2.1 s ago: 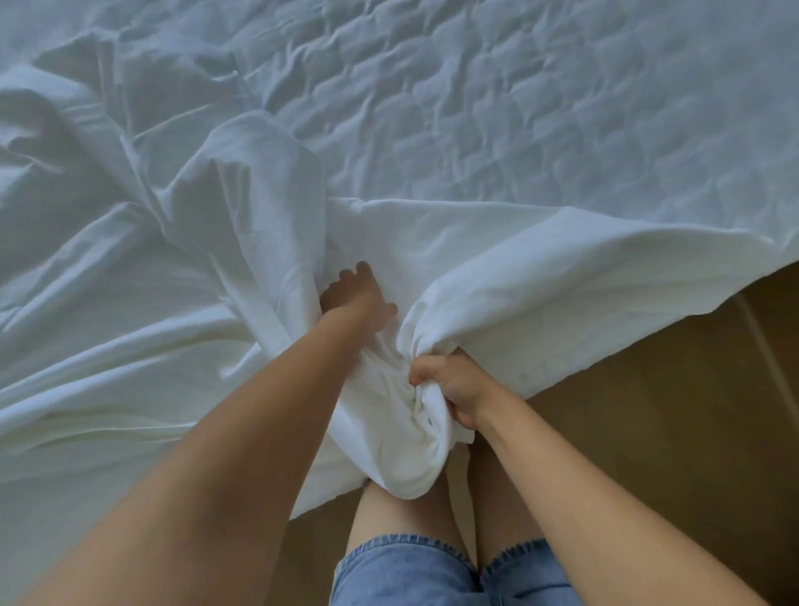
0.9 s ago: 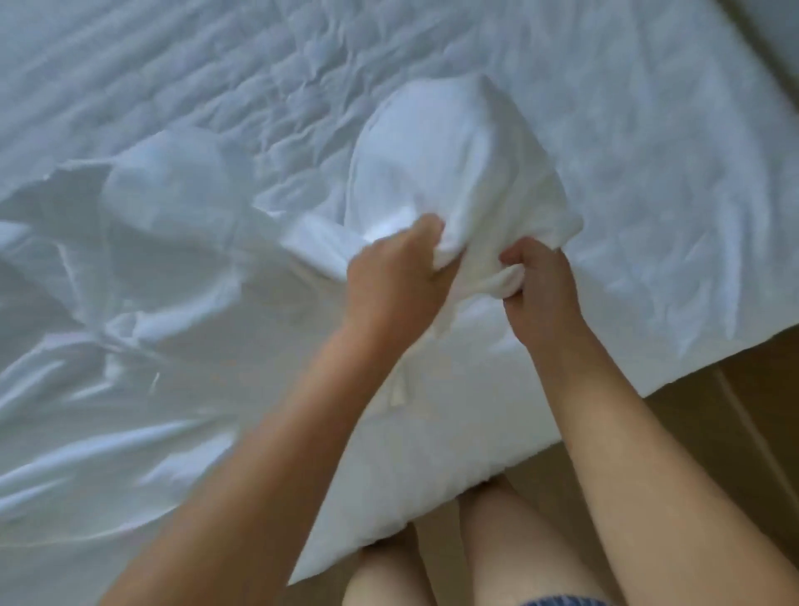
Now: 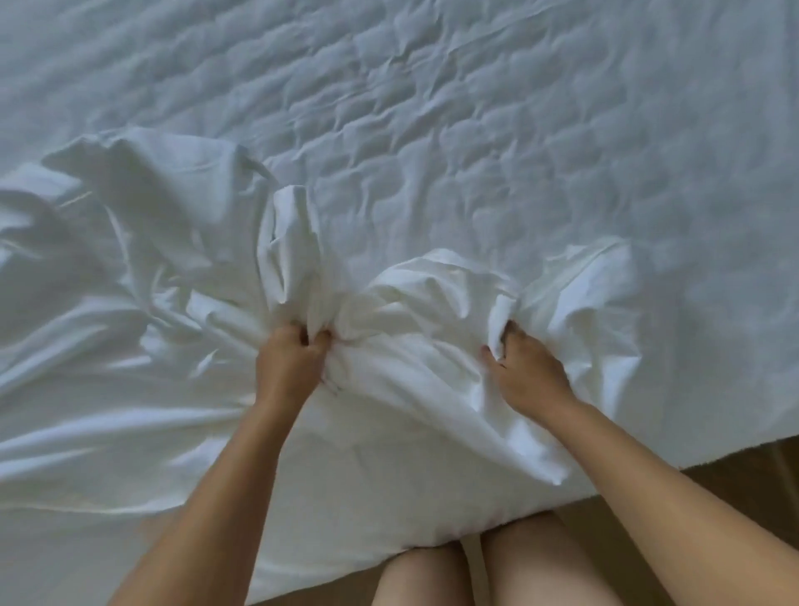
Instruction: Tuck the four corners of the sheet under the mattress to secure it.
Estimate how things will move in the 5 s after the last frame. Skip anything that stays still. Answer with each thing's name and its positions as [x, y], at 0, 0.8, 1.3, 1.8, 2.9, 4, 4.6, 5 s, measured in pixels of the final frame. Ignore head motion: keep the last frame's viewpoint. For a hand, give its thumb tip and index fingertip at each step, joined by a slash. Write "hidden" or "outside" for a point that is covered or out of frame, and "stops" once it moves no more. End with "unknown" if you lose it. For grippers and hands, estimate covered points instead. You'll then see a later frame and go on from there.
white bed sheet: [243, 306] [136, 401] [115, 436] [171, 431] outside [708, 142] [751, 118] [793, 182]
left hand: [325, 328]/[317, 347] [300, 373]/[255, 321] [131, 494]/[142, 523] [301, 453]/[248, 463] outside outside outside/[798, 256] outside
right hand: [482, 341]/[493, 328] [318, 486]/[311, 484] [325, 462]/[329, 460] [358, 562]/[334, 472] outside outside outside outside

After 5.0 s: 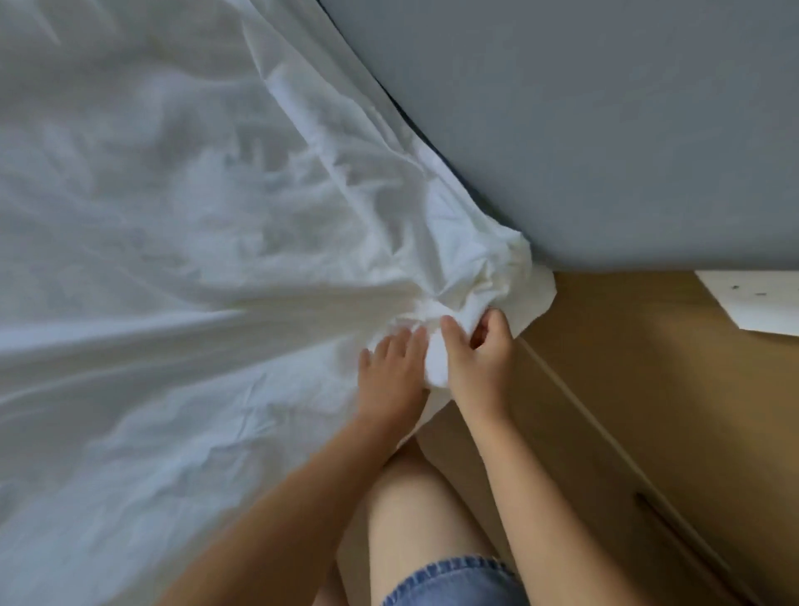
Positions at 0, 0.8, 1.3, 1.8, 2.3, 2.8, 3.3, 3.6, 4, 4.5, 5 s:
white bed sheet: [237, 262] [271, 305] [213, 358] [155, 396] [86, 470] [101, 480] [7, 554] [4, 573] outside outside outside
left hand: [427, 368]/[420, 327] [415, 454]/[392, 409] [347, 520]/[342, 461] [253, 489]/[244, 461] [204, 514]/[204, 549] [218, 605]/[175, 569] outside outside outside outside outside
right hand: [446, 316]/[459, 319] [558, 339]/[520, 332] [471, 394]/[458, 387] [329, 446]/[336, 429] [267, 530]/[228, 519] [281, 552]/[265, 562] [184, 595]/[186, 602] [209, 602]/[215, 593] outside outside outside

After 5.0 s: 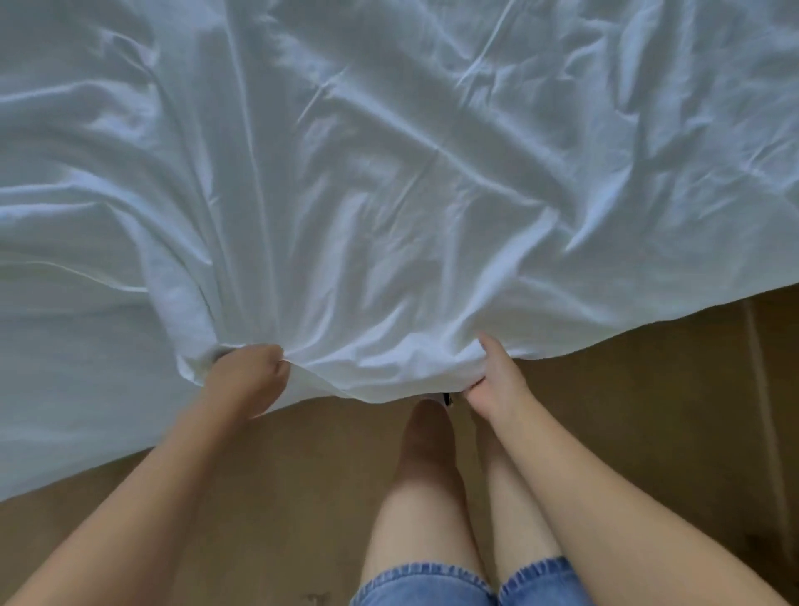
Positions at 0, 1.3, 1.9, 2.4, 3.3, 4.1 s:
white bed sheet: [387, 187] [118, 239] outside outside outside outside
left hand: [278, 355]/[272, 372] [31, 303]/[42, 259] outside outside outside outside
right hand: [468, 334]/[458, 336] [211, 370]/[240, 371] [26, 392]/[53, 390] outside outside outside

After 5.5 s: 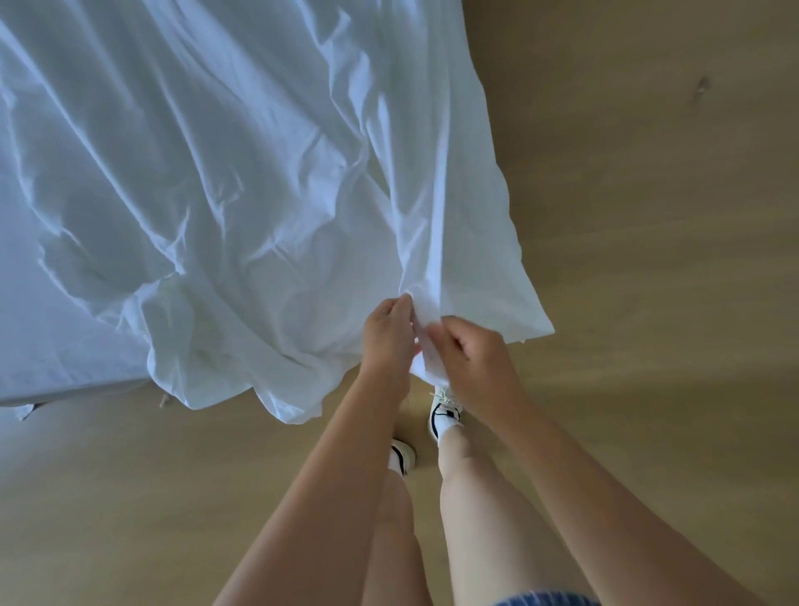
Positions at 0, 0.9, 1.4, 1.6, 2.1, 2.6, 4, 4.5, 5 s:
white bed sheet: [275, 187] outside outside outside outside outside outside outside outside
left hand: [406, 294]/[421, 307] [41, 316]/[67, 321] outside outside outside outside outside outside outside
right hand: [431, 323]/[448, 355] [59, 367]/[53, 363] [54, 343]/[104, 292] outside outside outside outside outside outside

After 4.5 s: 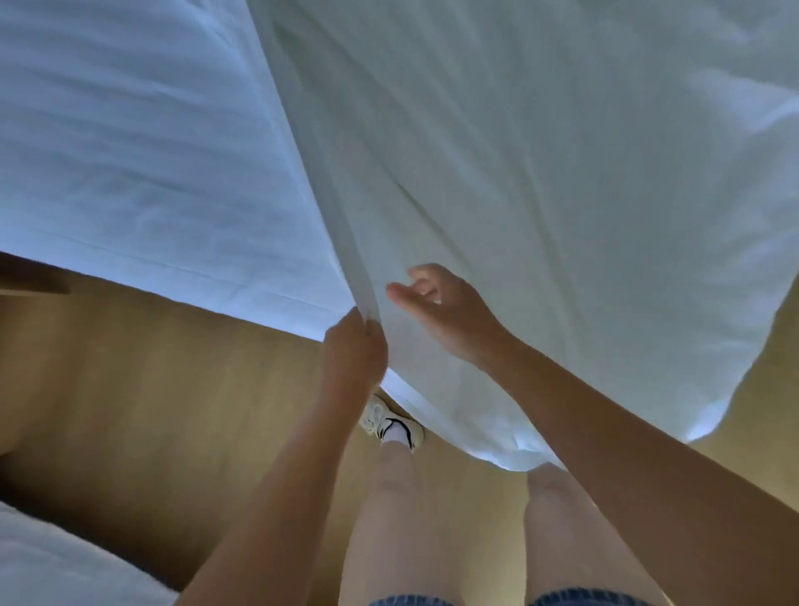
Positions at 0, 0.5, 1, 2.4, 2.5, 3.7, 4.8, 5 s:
white bed sheet: [524, 200] [318, 170] [228, 73] outside outside outside outside outside
left hand: [362, 318]/[374, 329] [187, 214]/[184, 229] [103, 213]/[124, 237] outside outside outside outside outside
right hand: [386, 285]/[401, 270] [205, 318]/[196, 327] [110, 151]/[134, 158] outside outside outside outside outside

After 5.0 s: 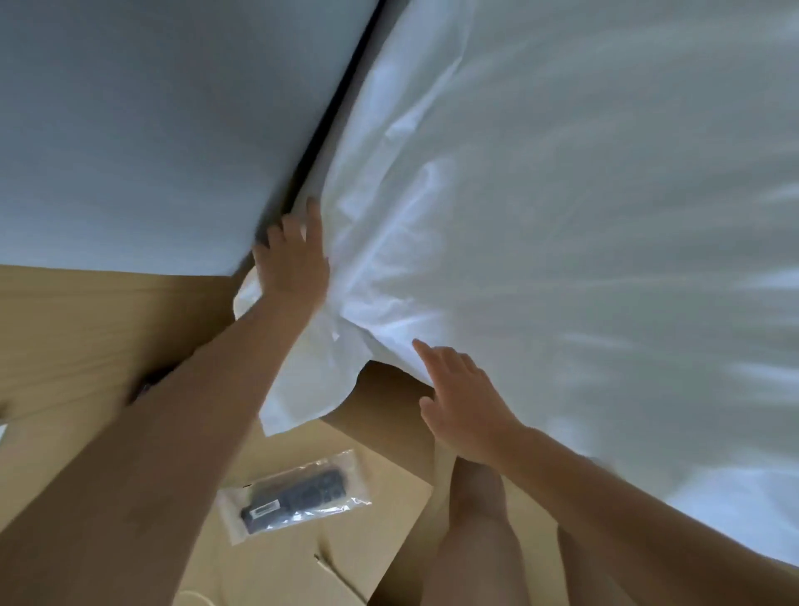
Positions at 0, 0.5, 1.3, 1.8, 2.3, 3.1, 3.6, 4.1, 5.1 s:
white bed sheet: [537, 225] [601, 261] [777, 357] outside outside outside outside outside outside
left hand: [318, 252]/[302, 198] [414, 272]/[404, 277] [740, 502]/[696, 466] outside outside outside outside outside outside
right hand: [422, 390]/[414, 332] [646, 462]/[660, 462] [750, 521]/[742, 540] outside outside outside outside outside outside

